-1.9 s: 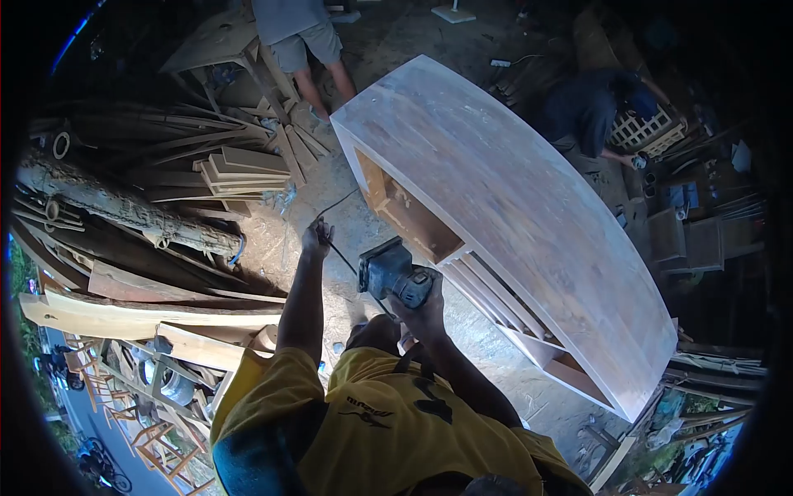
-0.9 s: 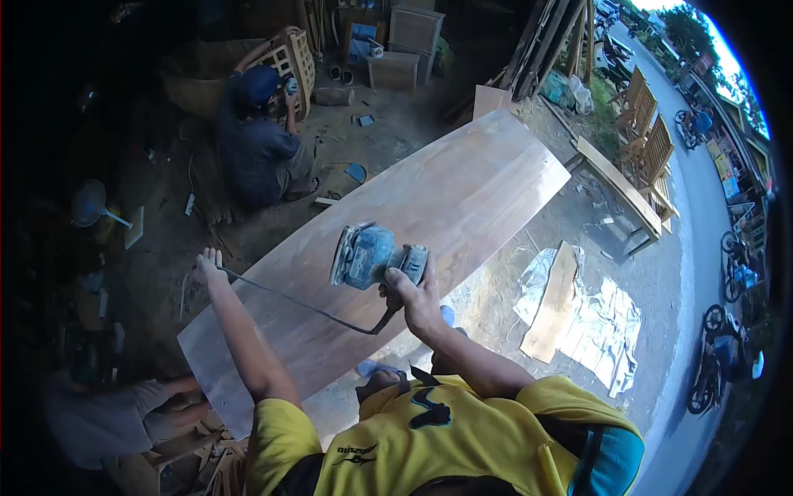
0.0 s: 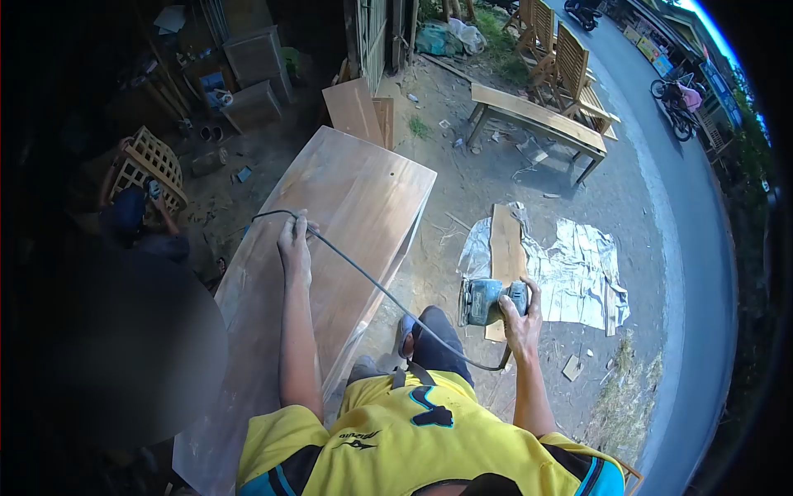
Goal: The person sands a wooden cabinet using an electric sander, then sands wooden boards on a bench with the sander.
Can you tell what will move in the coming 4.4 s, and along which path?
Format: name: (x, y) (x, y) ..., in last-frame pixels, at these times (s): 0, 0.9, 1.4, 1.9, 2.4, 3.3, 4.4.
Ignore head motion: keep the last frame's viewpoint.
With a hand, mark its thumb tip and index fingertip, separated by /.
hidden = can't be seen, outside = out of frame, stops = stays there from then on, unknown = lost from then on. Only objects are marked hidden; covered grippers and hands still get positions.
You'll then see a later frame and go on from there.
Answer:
blue electric sander: (489, 301) (525, 164) (487, 101) (496, 109) (519, 138) (512, 129) (487, 106)
reddish-brown rectangular wooden board: (352, 114) (352, 114) (352, 114) (352, 114) (352, 114) (352, 114) (372, 110)
long wooden bench with light plank top: (539, 119) (539, 119) (539, 119) (539, 119) (525, 120) (482, 115) (513, 163)
left hand: (302, 217)/(308, 213) (394, 129)/(388, 129) (388, 117)/(384, 120) (466, 92)/(461, 91) (493, 103)/(483, 110) (452, 97)/(445, 104) (364, 97)/(360, 96)
right hand: (503, 299)/(521, 282) (534, 161)/(544, 160) (490, 99)/(501, 96) (499, 104)/(509, 112) (526, 134)/(529, 145) (518, 122)/(523, 132) (490, 100)/(497, 104)

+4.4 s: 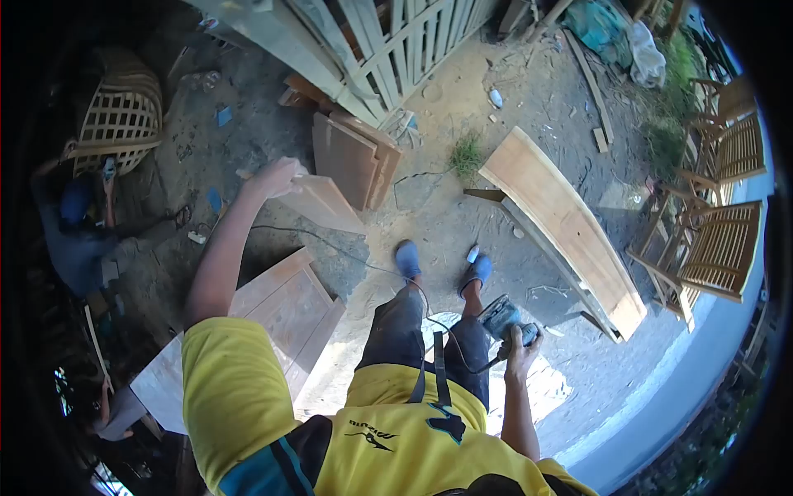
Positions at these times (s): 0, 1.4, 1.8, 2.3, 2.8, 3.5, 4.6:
blue electric sander: (507, 321) (605, 368) (611, 335) (614, 274) (584, 235) (608, 246) (585, 257)
reddish-brown rectangular wooden board: (320, 202) (568, 235) (539, 229) (539, 210) (543, 216) (538, 216) (539, 221)
left hand: (299, 191)/(303, 174) (560, 240)/(547, 232) (526, 203)/(512, 197) (538, 180)/(533, 159) (545, 184)/(538, 163) stops
right hand: (515, 328)/(529, 324) (611, 375)/(613, 378) (614, 339)/(622, 343) (615, 273)/(628, 274) (570, 245)/(589, 227) (605, 247)/(622, 245) (577, 261)/(598, 259)

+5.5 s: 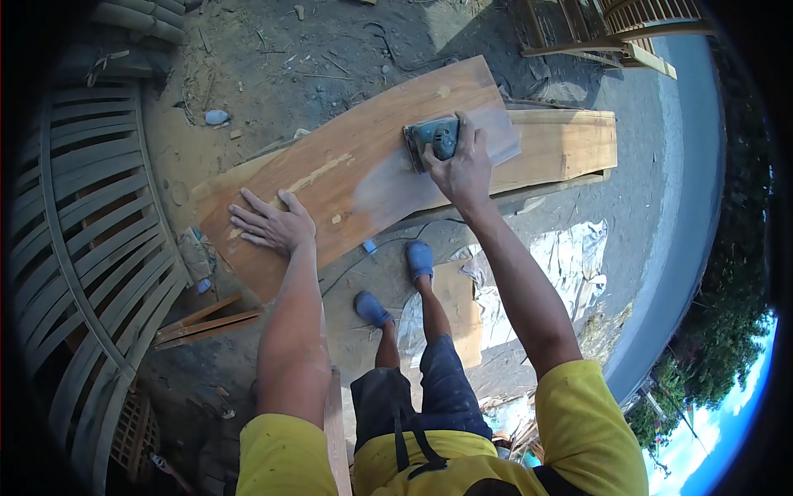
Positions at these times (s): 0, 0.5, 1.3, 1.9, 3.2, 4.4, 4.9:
blue electric sander: (432, 140) (456, 118) (396, 98) (430, 110) (299, 147) (466, 58) (371, 145)
right hand: (431, 149)/(460, 114) (457, 122)/(483, 87) (395, 115)/(409, 66) (433, 119)/(448, 77) (297, 180)/(292, 125) (465, 58)/(492, 32) (373, 167)/(387, 116)

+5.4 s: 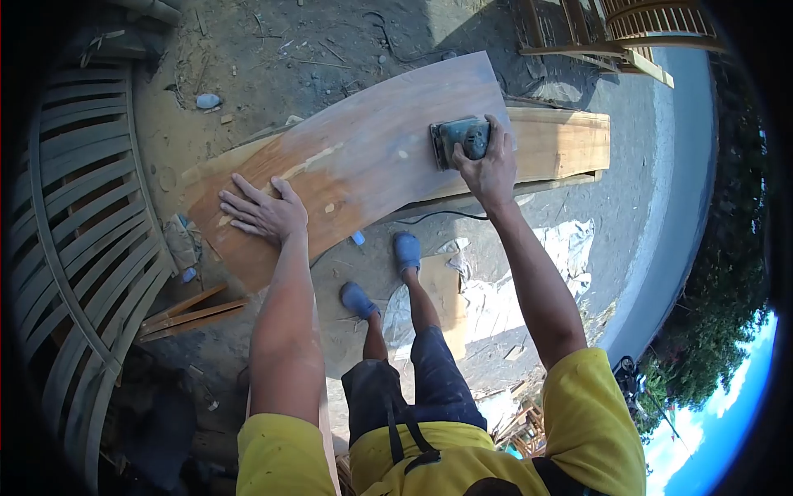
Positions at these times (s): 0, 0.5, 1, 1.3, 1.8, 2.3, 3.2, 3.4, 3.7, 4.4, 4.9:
blue electric sander: (460, 140) (419, 156) (394, 183) (400, 170) (444, 111) (458, 123) (465, 168) (529, 142) (469, 157) (482, 67) (312, 122)
reddish-brown rectangular wooden board: (357, 159) (359, 157) (359, 158) (359, 158) (359, 158) (360, 156) (364, 152) (361, 149) (373, 144) (359, 158) (358, 163)
right hand: (459, 144)/(487, 112) (417, 175)/(438, 131) (388, 206)/(401, 160) (399, 186)/(423, 147) (438, 115)/(473, 88) (453, 132)/(480, 98) (451, 194)/(480, 151) (519, 151)/(551, 135) (457, 170)/(494, 138) (482, 65)/(518, 50) (311, 151)/(318, 90)

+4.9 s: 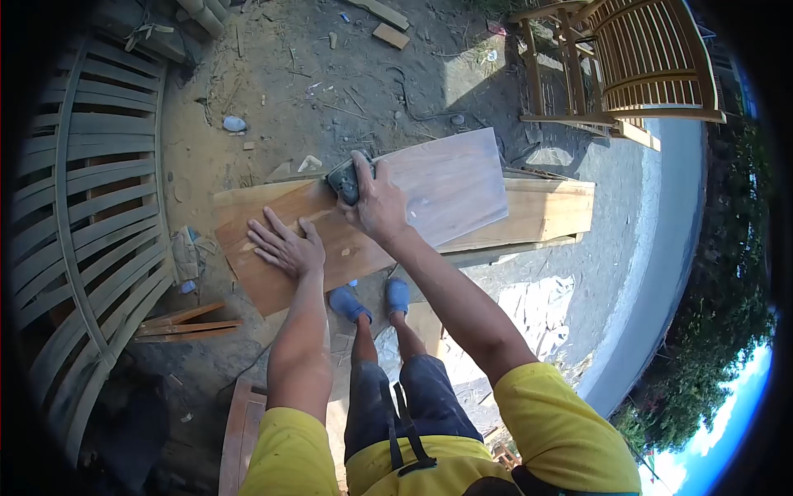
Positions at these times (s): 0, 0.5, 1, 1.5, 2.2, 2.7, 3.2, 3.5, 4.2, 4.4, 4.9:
blue electric sander: (348, 179) (489, 141) (461, 170) (424, 183) (231, 278) (349, 238) (214, 287) (254, 261) (234, 271) (236, 281) (406, 206)
right hand: (343, 203)/(358, 152) (490, 136)/(519, 123) (458, 176)/(482, 146) (421, 188)/(446, 153) (236, 286)/(212, 254) (359, 245)/(345, 212) (226, 290)/(195, 275) (265, 266)/(235, 243) (239, 285)/(226, 242) (243, 304)/(224, 260) (403, 213)/(430, 173)

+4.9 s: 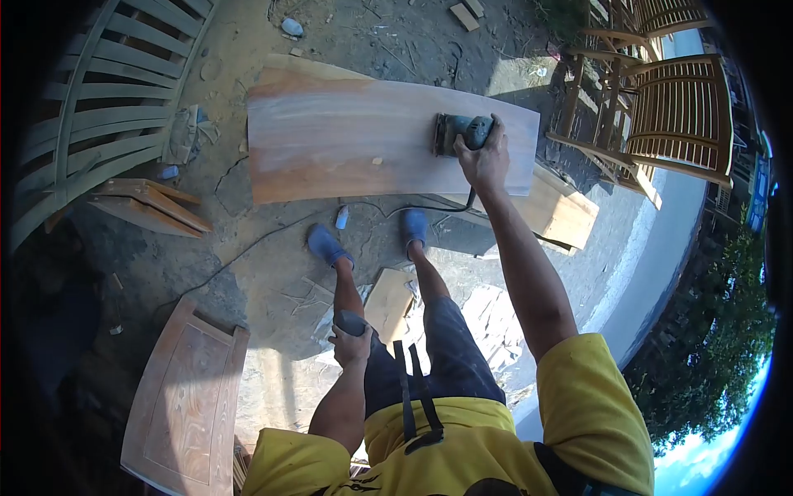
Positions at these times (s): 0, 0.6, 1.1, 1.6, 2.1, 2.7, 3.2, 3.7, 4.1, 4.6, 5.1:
blue electric sander: (462, 134) (373, 158) (231, 171) (409, 173) (234, 174) (357, 105) (249, 80) (400, 79) (239, 90) (377, 85) (505, 107)
left hand: (369, 329)/(332, 328) (366, 328)/(331, 327) (366, 328)/(330, 327) (363, 330)/(330, 330) (362, 329)/(330, 330) (362, 330)/(332, 330) (247, 189)/(235, 189) (283, 158)/(258, 171) (291, 175)/(255, 168) (292, 174)/(257, 164) (289, 174)/(253, 154)
right hand: (458, 138)/(495, 113) (369, 163)/(404, 126) (234, 197)/(225, 139) (412, 185)/(425, 144) (246, 185)/(219, 147) (352, 105)/(388, 71) (242, 102)/(264, 45) (390, 79)/(439, 62) (229, 110)/(261, 56) (363, 99)/(406, 58) (501, 108)/(533, 92)

